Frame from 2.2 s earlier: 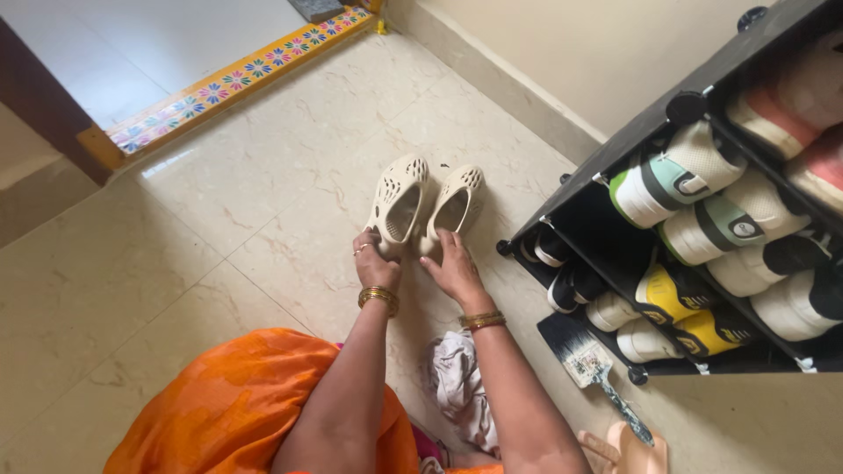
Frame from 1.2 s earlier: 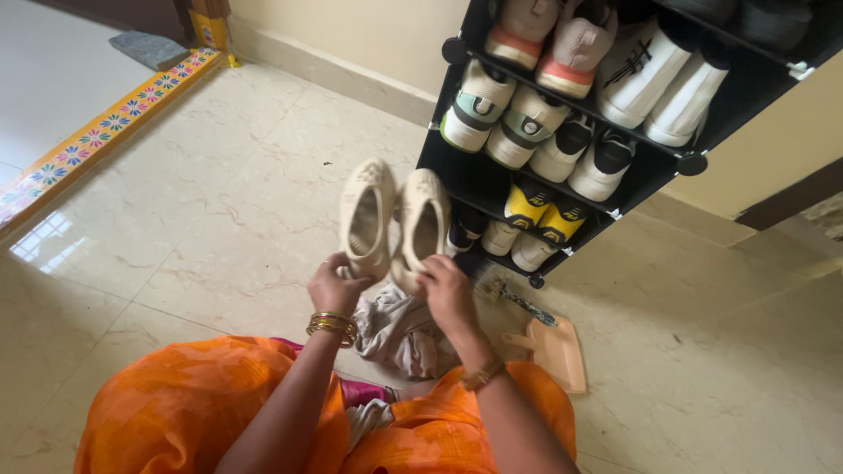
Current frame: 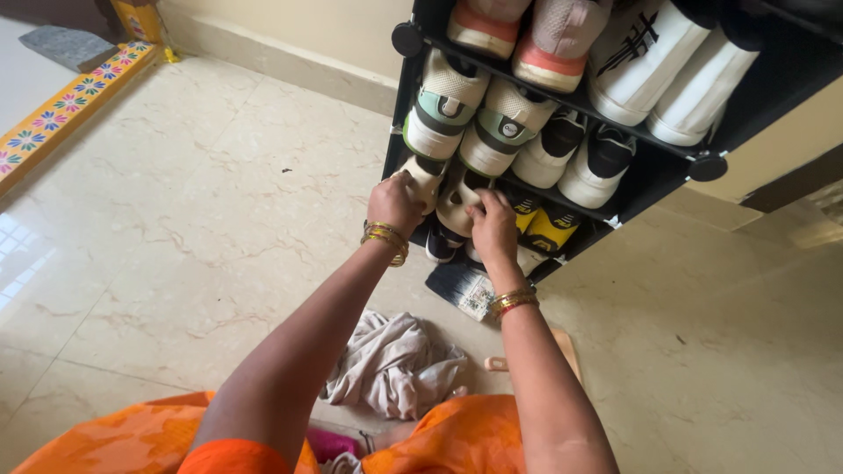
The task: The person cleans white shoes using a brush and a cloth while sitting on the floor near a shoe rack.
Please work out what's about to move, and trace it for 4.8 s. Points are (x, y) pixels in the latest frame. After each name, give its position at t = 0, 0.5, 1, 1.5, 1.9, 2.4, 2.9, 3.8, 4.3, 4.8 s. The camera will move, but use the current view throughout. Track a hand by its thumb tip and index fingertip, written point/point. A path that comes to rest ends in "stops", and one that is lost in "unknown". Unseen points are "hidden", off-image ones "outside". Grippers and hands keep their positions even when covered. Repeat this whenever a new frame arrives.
crumpled grey-white cloth: (393, 365) (393, 365) (393, 365) (339, 385) (314, 401) (306, 392) stops
paintbrush with black bristles: (474, 294) (474, 294) (474, 294) (492, 328) (523, 369) (509, 369) stops
black sneaker with white stripes: hidden hidden hidden hidden hidden hidden hidden (402, 224) (387, 266) (277, 263)
black sneaker with white stripes: hidden hidden hidden hidden hidden hidden hidden (444, 241) (436, 263) (334, 255)
left hand: (421, 204)/(411, 182) (422, 187)/(416, 168) (428, 268)/(420, 235) (371, 410)/(393, 372) (336, 425)/(347, 410) (397, 293)/(400, 255) (404, 235)/(404, 200) (412, 244)/(383, 222) (380, 308)/(364, 294) (299, 320)/(281, 309)
right hand: (466, 206)/(475, 191) (461, 187)/(469, 184) (510, 266)/(509, 259) (543, 362)/(529, 338) (565, 403)/(550, 379) (444, 274)/(457, 240) (433, 258)/(451, 227) (432, 264)/(437, 251) (423, 298)/(424, 286) (334, 314)/(329, 311)

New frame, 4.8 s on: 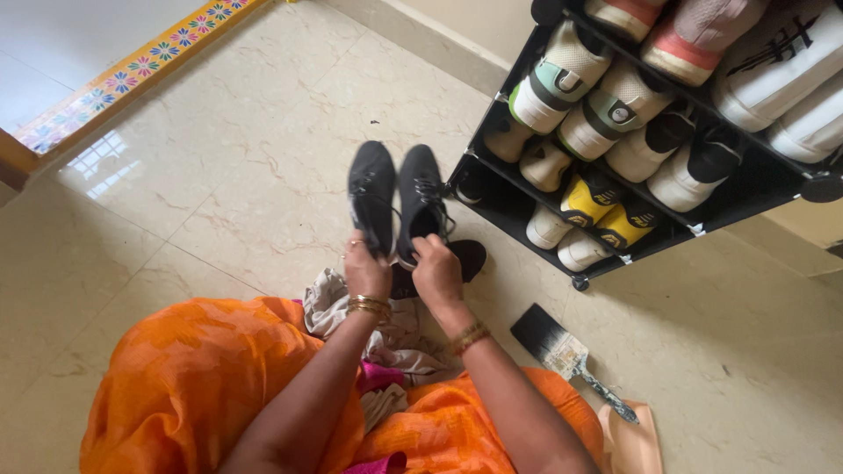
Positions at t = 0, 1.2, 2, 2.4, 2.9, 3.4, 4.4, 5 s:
black sneaker with white stripes: (371, 195) (268, 145) stops
black sneaker with white stripes: (421, 200) (313, 142) stops
small black printed canvas shoe: (469, 188) (469, 188) (469, 188) (474, 181) (467, 186) (454, 225) (360, 166) (358, 167)
small black printed canvas shoe: (448, 266) (448, 266) (496, 237) (510, 224) (515, 231) (493, 242) (401, 168) (398, 172)
left hand: (382, 250)/(368, 237) (399, 233)/(397, 226) (480, 229)/(479, 209) (472, 202)/(474, 186) (466, 208)/(474, 200) (440, 264)/(428, 254) (368, 215)/(359, 202) (508, 272)/(515, 234)
right hand: (418, 251)/(415, 247) (473, 216)/(480, 187) (468, 266)/(492, 251) (480, 260)/(515, 249) (481, 272)/(496, 269) (452, 274)/(456, 253) (395, 215)/(384, 195) (570, 264)/(589, 248)

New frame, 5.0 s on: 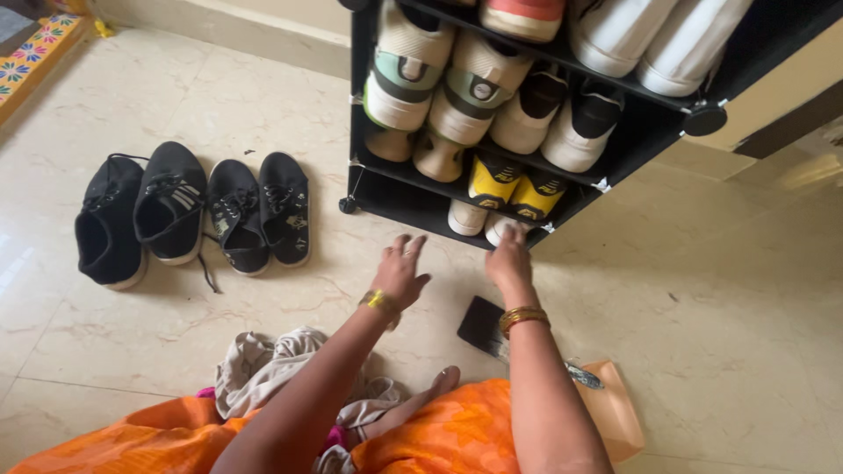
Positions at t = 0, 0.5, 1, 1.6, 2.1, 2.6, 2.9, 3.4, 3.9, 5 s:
small peach dustpan: (610, 411) (610, 411) (610, 411) (610, 411) (610, 411) (610, 411) (610, 411) (610, 411) (610, 411) (484, 246)
white lace-up sneaker: (466, 216) (474, 221) (440, 236) (344, 298) (277, 288) (229, 263) stops
white lace-up sneaker: (503, 229) (507, 233) (485, 256) (399, 304) (343, 261) (285, 231) stops
left hand: (426, 280)/(422, 238) (479, 241)/(469, 207) (439, 270)/(434, 243) (353, 342)/(345, 326) (277, 337)/(274, 315) (261, 307)/(249, 293) (269, 301)/(253, 291) (274, 318)/(235, 290) (516, 381)/(519, 364) (477, 305)/(470, 313)
right hand: (489, 249)/(504, 226) (502, 242)/(523, 221) (463, 275)/(472, 274) (394, 329)/(396, 314) (380, 292)/(360, 291) (308, 274)/(296, 272) (304, 275)/(292, 263) (516, 327)/(521, 303) (540, 420)/(530, 415) (557, 349)/(559, 334)

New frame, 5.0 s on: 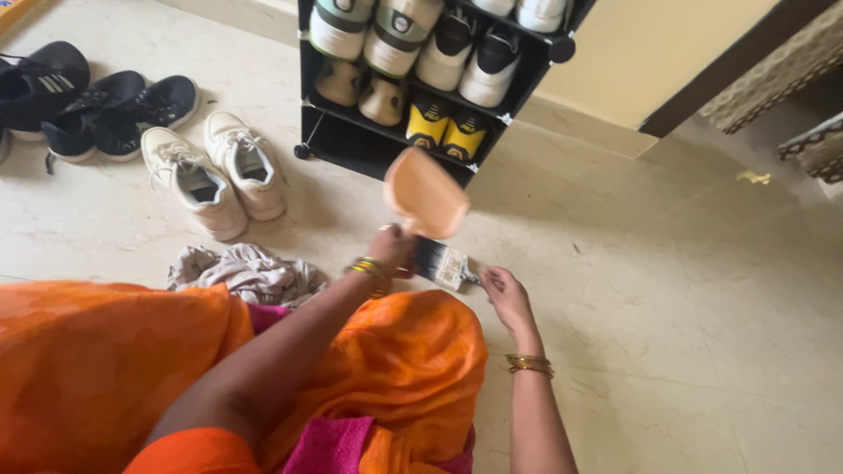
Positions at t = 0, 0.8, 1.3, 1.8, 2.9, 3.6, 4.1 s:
paintbrush with black bristles: (449, 267) (453, 279) (463, 262) (479, 301) (426, 175) (429, 177) (415, 169)
small peach dustpan: (425, 194) (363, 194) (351, 204) (366, 219) (368, 213) (371, 214) (360, 209)
left hand: (415, 235)/(409, 245) (340, 226)/(339, 233) (337, 235)/(340, 243) (357, 240)/(360, 250) (356, 240)/(360, 245) (357, 238)/(356, 243) (351, 233)/(352, 236)
right hand: (483, 278)/(487, 271) (489, 307)/(495, 283) (505, 276)/(517, 267) (507, 279)/(516, 271) (430, 208)/(428, 198) (424, 197)/(428, 190) (412, 193)/(413, 185)

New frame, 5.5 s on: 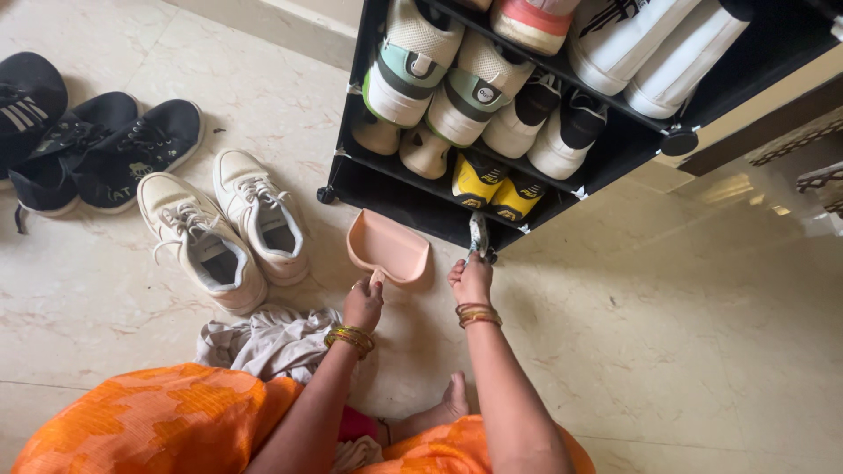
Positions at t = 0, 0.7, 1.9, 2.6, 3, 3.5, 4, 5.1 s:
paintbrush with black bristles: (478, 233) (463, 221) (391, 188) (475, 234) (416, 227) (428, 231) (462, 222) (411, 212)
small peach dustpan: (389, 248) (380, 245) (363, 240) (376, 245) stops
left hand: (378, 280)/(374, 279) (374, 282)/(367, 283) (366, 286)/(362, 286) (364, 277)/(358, 279) (362, 277)/(357, 277) (363, 273)/(358, 271) (366, 280)/(360, 280) (367, 276)/(364, 281)
right hand: (475, 252)/(469, 255) (448, 240)/(449, 243) (382, 192)/(388, 191) (481, 266)/(485, 259) (435, 267)/(435, 249) (439, 266)/(445, 249) (462, 240)/(465, 237) (436, 251)/(436, 227)

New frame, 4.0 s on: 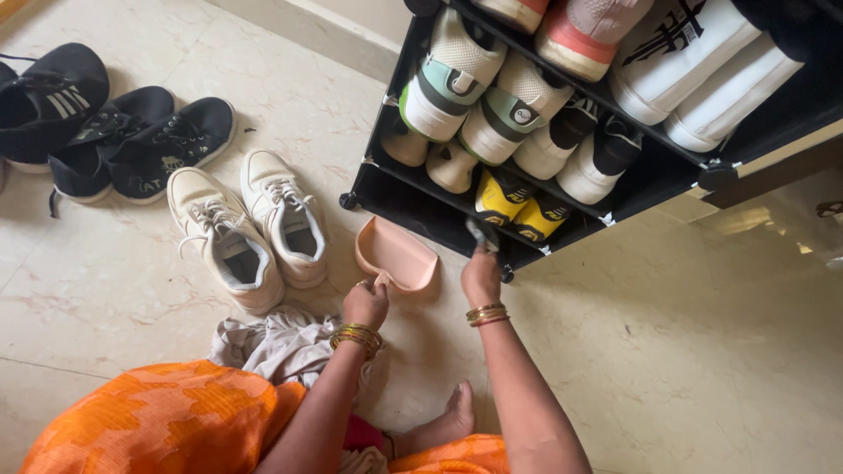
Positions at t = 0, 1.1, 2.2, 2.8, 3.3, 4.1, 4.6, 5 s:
paintbrush with black bristles: (481, 234) (432, 220) hidden (382, 216) (398, 224) (431, 230) (378, 274) (498, 249)
small peach dustpan: (396, 255) (393, 252) (375, 240) (373, 239) (374, 242) (378, 246) (386, 254) (389, 253)
left hand: (381, 283)/(374, 283) (382, 280)/(378, 284) (372, 277)/(372, 278) (371, 270)/(371, 275) (371, 272)/(369, 277) (370, 270)/(367, 276) (370, 275)/(367, 280) (372, 277)/(369, 278)
right hand: (479, 252)/(482, 249) (454, 261)/(456, 237) (416, 194)/(415, 184) (435, 242)/(416, 220) (436, 257)/(428, 247) (467, 277)/(469, 260) (433, 321)/(429, 300) (503, 276)/(503, 271)

